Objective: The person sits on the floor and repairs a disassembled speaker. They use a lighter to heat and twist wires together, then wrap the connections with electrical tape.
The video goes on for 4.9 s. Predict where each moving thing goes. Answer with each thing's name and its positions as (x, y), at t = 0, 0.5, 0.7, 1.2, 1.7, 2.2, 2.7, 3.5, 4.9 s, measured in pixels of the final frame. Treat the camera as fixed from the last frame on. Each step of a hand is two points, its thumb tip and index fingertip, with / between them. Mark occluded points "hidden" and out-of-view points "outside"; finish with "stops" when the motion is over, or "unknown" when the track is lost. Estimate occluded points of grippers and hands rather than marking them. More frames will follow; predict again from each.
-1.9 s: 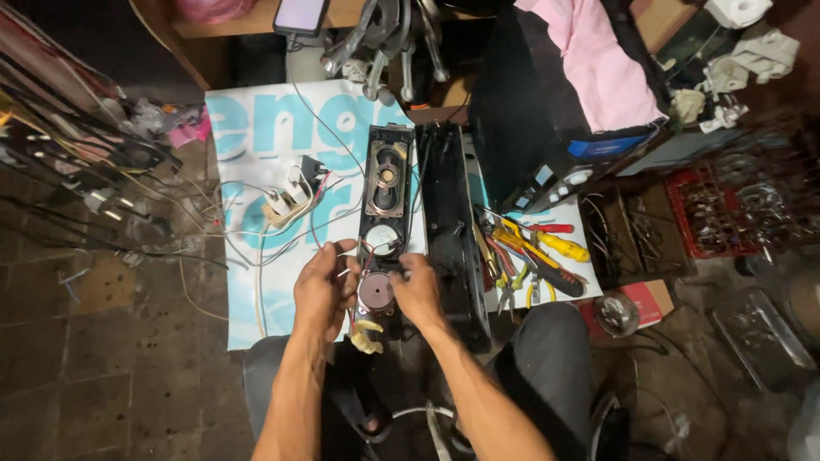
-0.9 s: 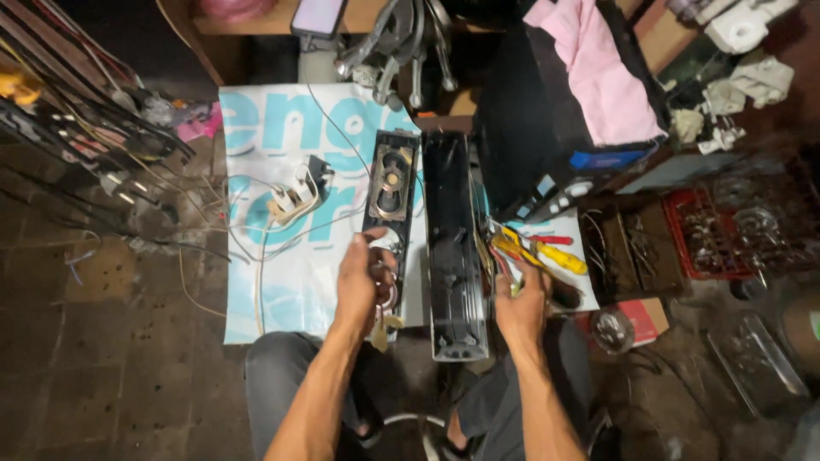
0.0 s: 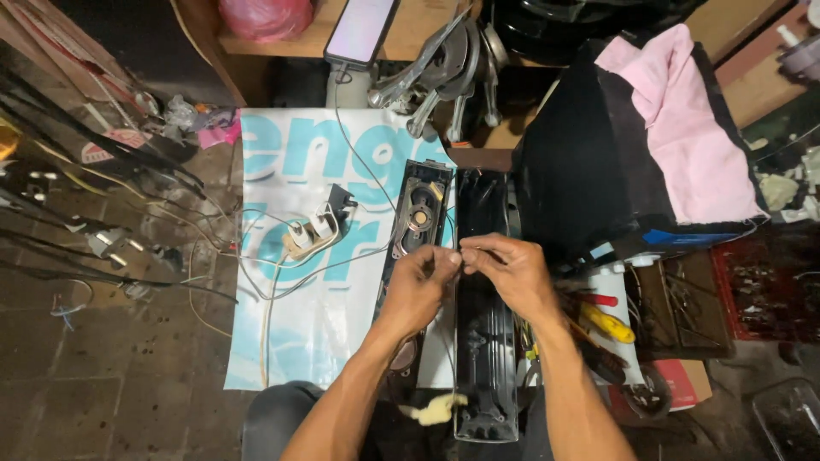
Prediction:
red and black speaker wire with yellow foam: (448, 336) (430, 335) (437, 311) (454, 261) (446, 264) (457, 261) (458, 258) (451, 272) (443, 272)
thin black lead wire: hidden (483, 178) (469, 176) (487, 198) (493, 192) (495, 188) (477, 188) (479, 186) (481, 194)
left hand: (459, 254)/(461, 260) (439, 237)/(437, 251) (442, 224)/(435, 232) (482, 196)/(485, 193) (482, 193)/(484, 201) (482, 192)/(484, 191) (468, 184)/(475, 188) (465, 200)/(474, 200) (467, 201)/(474, 196)
right hand: (465, 252)/(458, 243) (489, 182)/(503, 175) (472, 174)/(477, 172) (488, 203)/(484, 202) (492, 199)/(489, 196) (499, 194)/(498, 188) (474, 203)/(472, 200) (485, 190)/(479, 186) (490, 196)/(490, 189)

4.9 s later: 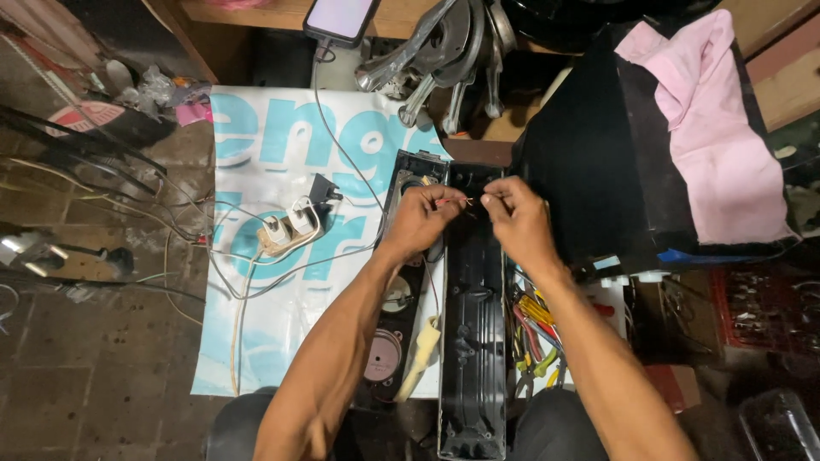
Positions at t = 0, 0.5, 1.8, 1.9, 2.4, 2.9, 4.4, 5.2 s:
right hand: (486, 197)/(486, 189) (470, 202)/(472, 203) (474, 206)/(470, 203) (471, 203)/(468, 202) (480, 205)/(480, 191) (469, 210)/(466, 214) (484, 211)/(481, 202) (475, 212)/(478, 210)

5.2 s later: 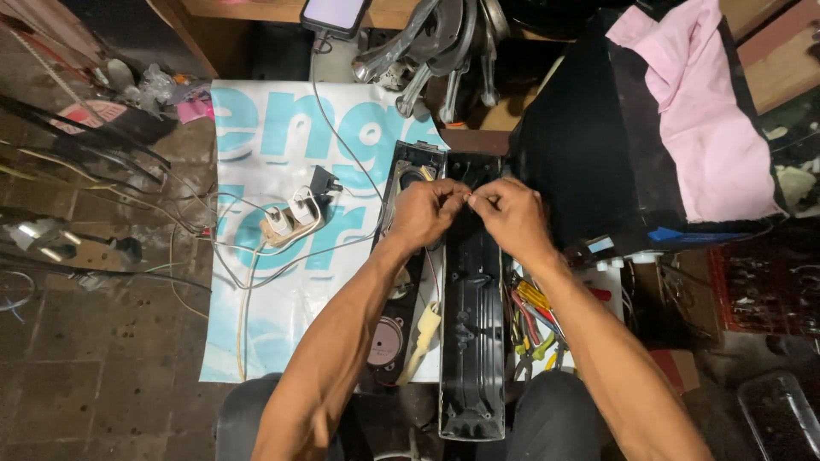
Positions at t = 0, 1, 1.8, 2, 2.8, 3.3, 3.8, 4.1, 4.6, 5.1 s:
left hand: (464, 199)/(471, 196) (464, 194)/(470, 190) (463, 198)/(470, 195) (465, 197)/(471, 195) (446, 197)/(436, 190) (439, 189)/(436, 179) (430, 179)/(431, 169) (443, 184)/(430, 174) (448, 193)/(437, 177) (458, 205)/(459, 196)
right hand: (471, 199)/(474, 197) (478, 199)/(486, 186) (478, 196)/(476, 188) (477, 193)/(478, 197) (456, 214)/(454, 205) (473, 201)/(476, 180) (459, 197)/(461, 197) (460, 203)/(459, 201) (461, 202)/(458, 205) (463, 206)/(462, 209)

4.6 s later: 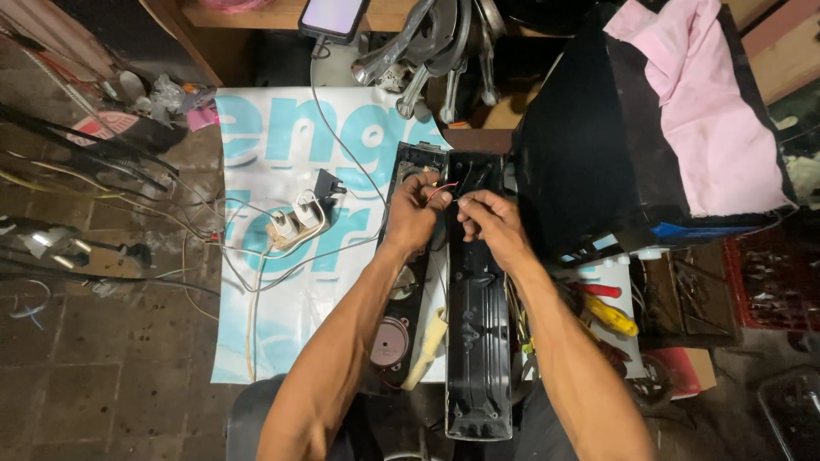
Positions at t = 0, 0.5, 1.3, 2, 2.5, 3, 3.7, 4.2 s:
left hand: (449, 193)/(438, 177) (459, 205)/(459, 196) (452, 205)/(450, 193) (455, 201)/(454, 193) (460, 208)/(457, 197) (456, 205)/(454, 194) (460, 213)/(456, 202) (468, 214)/(458, 203)
right hand: (462, 202)/(459, 205) (464, 206)/(463, 209) (460, 222)/(467, 204) (462, 206)/(461, 206) (467, 204)/(464, 208) (463, 207)/(461, 208) (463, 216)/(459, 223) (466, 216)/(462, 223)

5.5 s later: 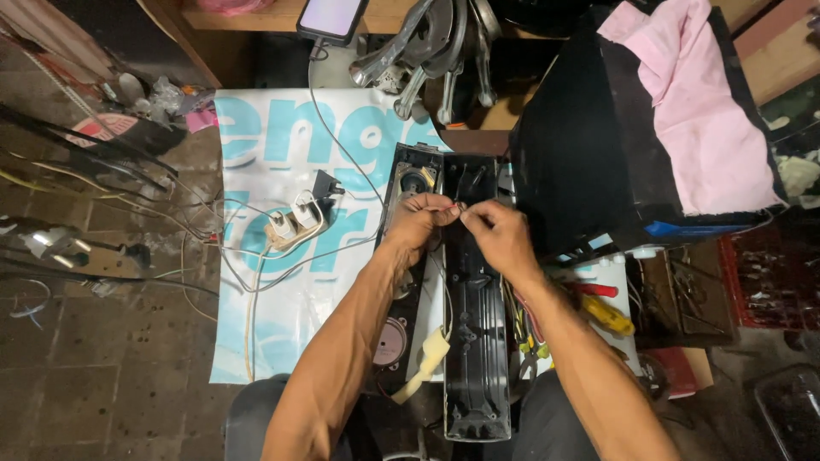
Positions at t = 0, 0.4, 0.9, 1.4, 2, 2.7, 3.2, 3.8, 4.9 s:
right hand: (462, 216)/(463, 214) (469, 223)/(478, 200) (464, 216)/(464, 216) (468, 215)/(466, 220) (470, 220)/(468, 218) (467, 213)/(467, 216) (472, 218)/(476, 214) (476, 219)/(479, 209) (467, 218)/(466, 216)

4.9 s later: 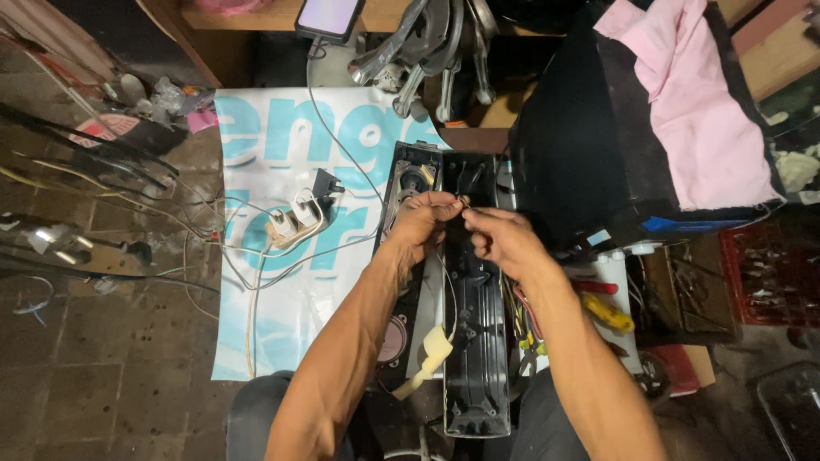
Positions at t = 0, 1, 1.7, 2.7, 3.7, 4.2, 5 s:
red and black speaker wire with yellow foam: (447, 271) (450, 273) (448, 273) (453, 279) (457, 282) (464, 288) (468, 288)
left hand: (467, 208)/(457, 200) (461, 206)/(451, 203) (447, 191)/(453, 186) (456, 202)/(449, 215) (444, 227)/(448, 218) (441, 226)/(442, 215) (457, 226)/(462, 226)
right hand: (465, 214)/(465, 212) (459, 201)/(461, 209) (460, 198)/(460, 205) (462, 193)/(457, 199) (462, 202)/(460, 211) (455, 201)/(454, 210) (463, 214)/(462, 212)

